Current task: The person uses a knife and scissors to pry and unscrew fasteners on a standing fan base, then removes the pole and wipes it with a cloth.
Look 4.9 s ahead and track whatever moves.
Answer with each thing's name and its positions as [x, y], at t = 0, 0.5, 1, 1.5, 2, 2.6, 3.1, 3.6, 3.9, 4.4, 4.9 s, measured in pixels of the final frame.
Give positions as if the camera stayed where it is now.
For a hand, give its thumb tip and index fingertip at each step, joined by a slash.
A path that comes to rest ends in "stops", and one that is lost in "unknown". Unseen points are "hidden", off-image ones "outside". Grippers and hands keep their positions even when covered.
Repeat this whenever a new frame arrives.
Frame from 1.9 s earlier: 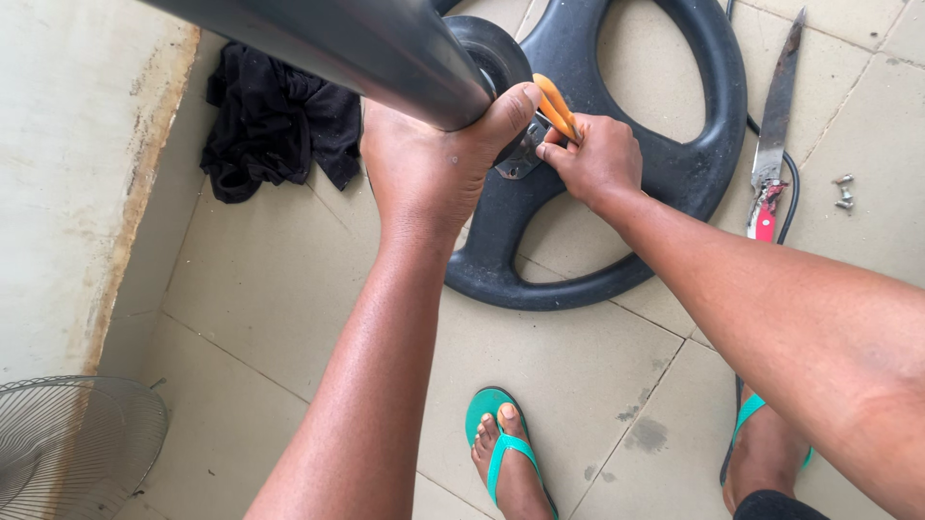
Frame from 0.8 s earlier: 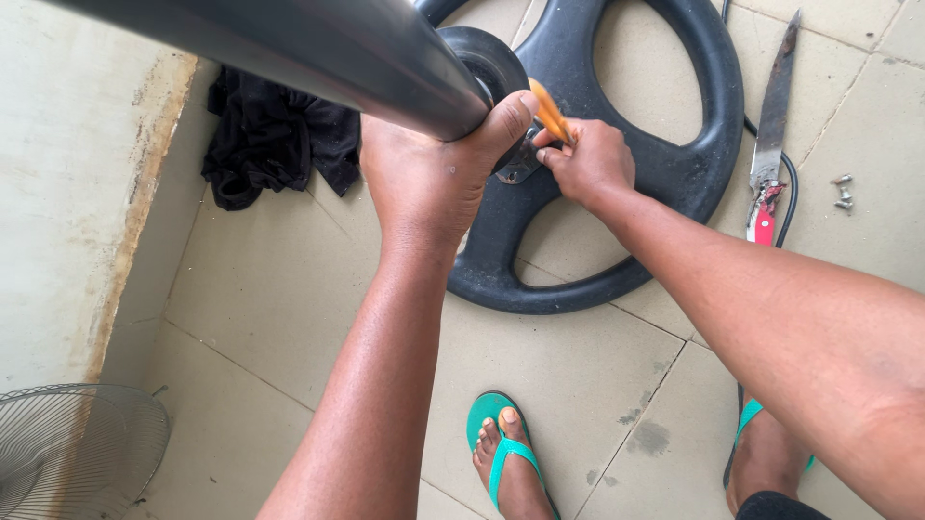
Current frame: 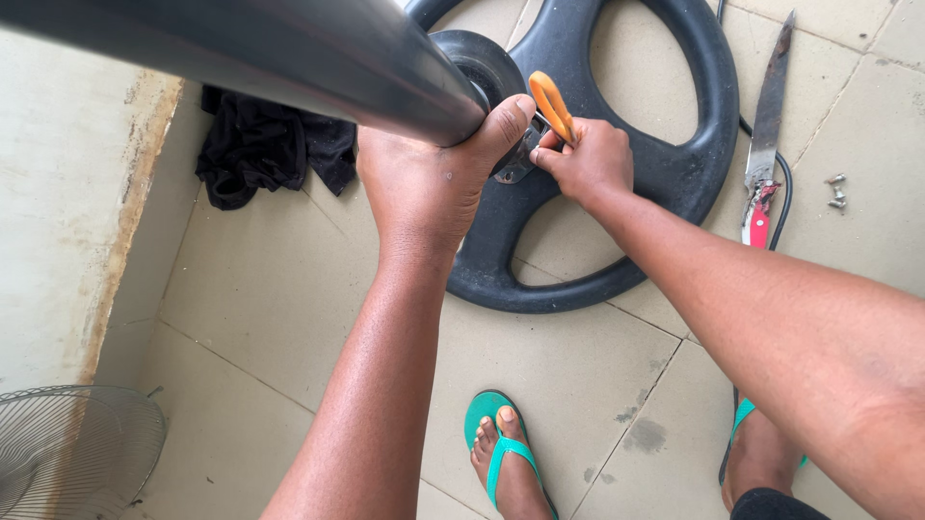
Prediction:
dark grey fan pole: [325, 61] [302, 71] [298, 74] [294, 76] [280, 92] [274, 119] [288, 85] [288, 86] [288, 96] [295, 122] [359, 171]
orange-handled scissors: [554, 116] [550, 114] [552, 118] [553, 132] [553, 119] [553, 117] [544, 119] [542, 132] [547, 136] [569, 94] [861, 205]
left hand: [523, 105]/[476, 127] [522, 110]/[484, 145] [539, 114]/[497, 152] [540, 112]/[499, 153] [536, 119]/[501, 152] [550, 128]/[504, 137] [540, 118]/[475, 98] [536, 122]/[463, 90] [536, 119]/[458, 90] [548, 110]/[412, 48] [553, 110]/[420, 55]
right hand: [537, 158]/[547, 153] [535, 160]/[545, 153] [540, 158]/[541, 153] [543, 151]/[543, 147] [545, 149]/[546, 139] [549, 138]/[545, 137] [542, 154]/[537, 145] [547, 155]/[545, 149] [536, 166]/[550, 151] [566, 132]/[566, 125] [834, 190]/[836, 184]

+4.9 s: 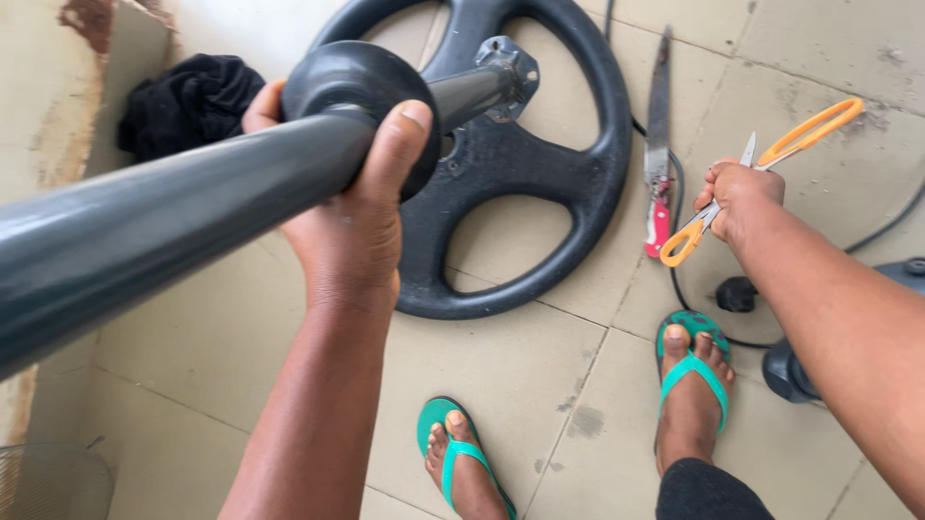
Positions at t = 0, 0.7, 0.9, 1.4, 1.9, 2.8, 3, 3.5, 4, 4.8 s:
dark grey fan pole: [238, 188] [312, 208] [281, 269] outside outside outside outside outside outside outside
left hand: [416, 118]/[294, 73] [464, 144]/[352, 104] [432, 174]/[327, 135] outside/[62, 484] outside outside outside outside outside outside
right hand: [717, 173]/[718, 168] [750, 188]/[749, 183] [743, 147]/[740, 152] unknown

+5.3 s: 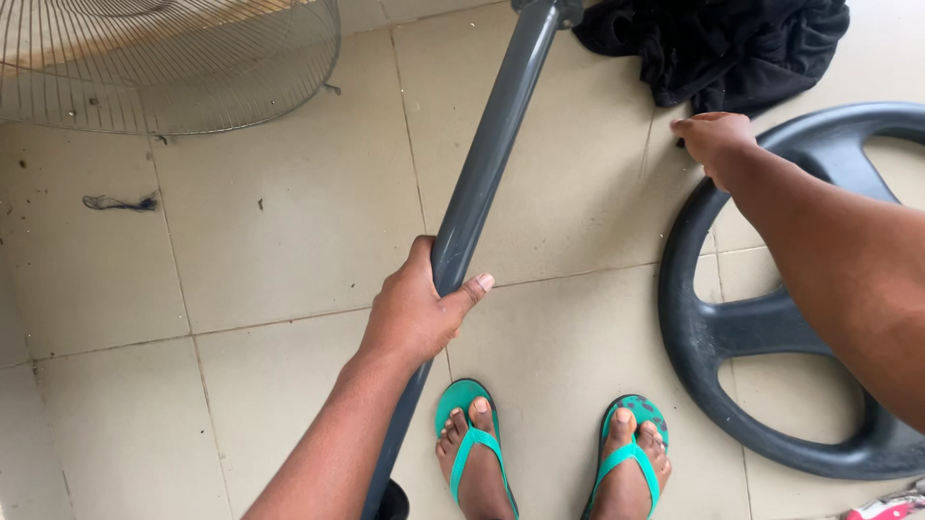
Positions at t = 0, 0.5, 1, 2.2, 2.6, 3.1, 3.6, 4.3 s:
dark grey fan pole: [455, 246] [611, 341] hidden hidden hidden hidden hidden hidden
black cloth: [723, 51] outside hidden hidden hidden hidden hidden hidden
left hand: [493, 274]/[446, 253] [676, 463]/[549, 376] unknown
right hand: [671, 122]/[686, 124] outside unknown

